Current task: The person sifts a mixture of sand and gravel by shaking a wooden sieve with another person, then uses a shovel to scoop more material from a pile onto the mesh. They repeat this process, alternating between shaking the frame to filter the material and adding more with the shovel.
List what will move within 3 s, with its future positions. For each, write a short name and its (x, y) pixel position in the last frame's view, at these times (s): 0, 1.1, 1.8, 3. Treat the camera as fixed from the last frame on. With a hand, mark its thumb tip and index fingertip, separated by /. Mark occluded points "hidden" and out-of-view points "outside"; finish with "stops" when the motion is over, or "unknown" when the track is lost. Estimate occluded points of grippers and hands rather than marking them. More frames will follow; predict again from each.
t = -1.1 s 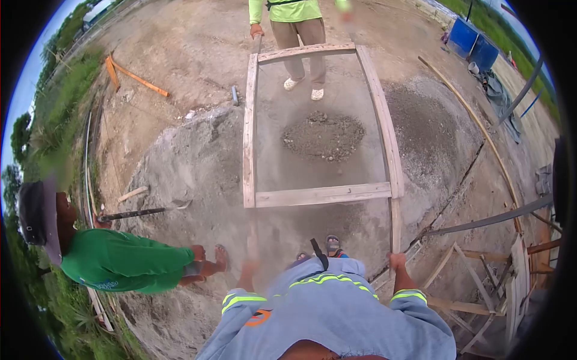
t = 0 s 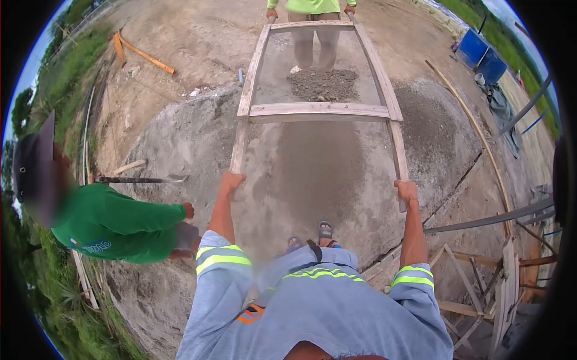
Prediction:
wooden-framed mesh sieve: (316, 70) (323, 91) (326, 65) (320, 99)
left hand: (244, 182)/(237, 184) (250, 217)/(242, 217) (243, 182)/(237, 183) (257, 224)/(250, 225)
right hand: (395, 187)/(399, 190) (386, 220)/(392, 223) (394, 187)/(399, 190) (391, 223)/(396, 226)

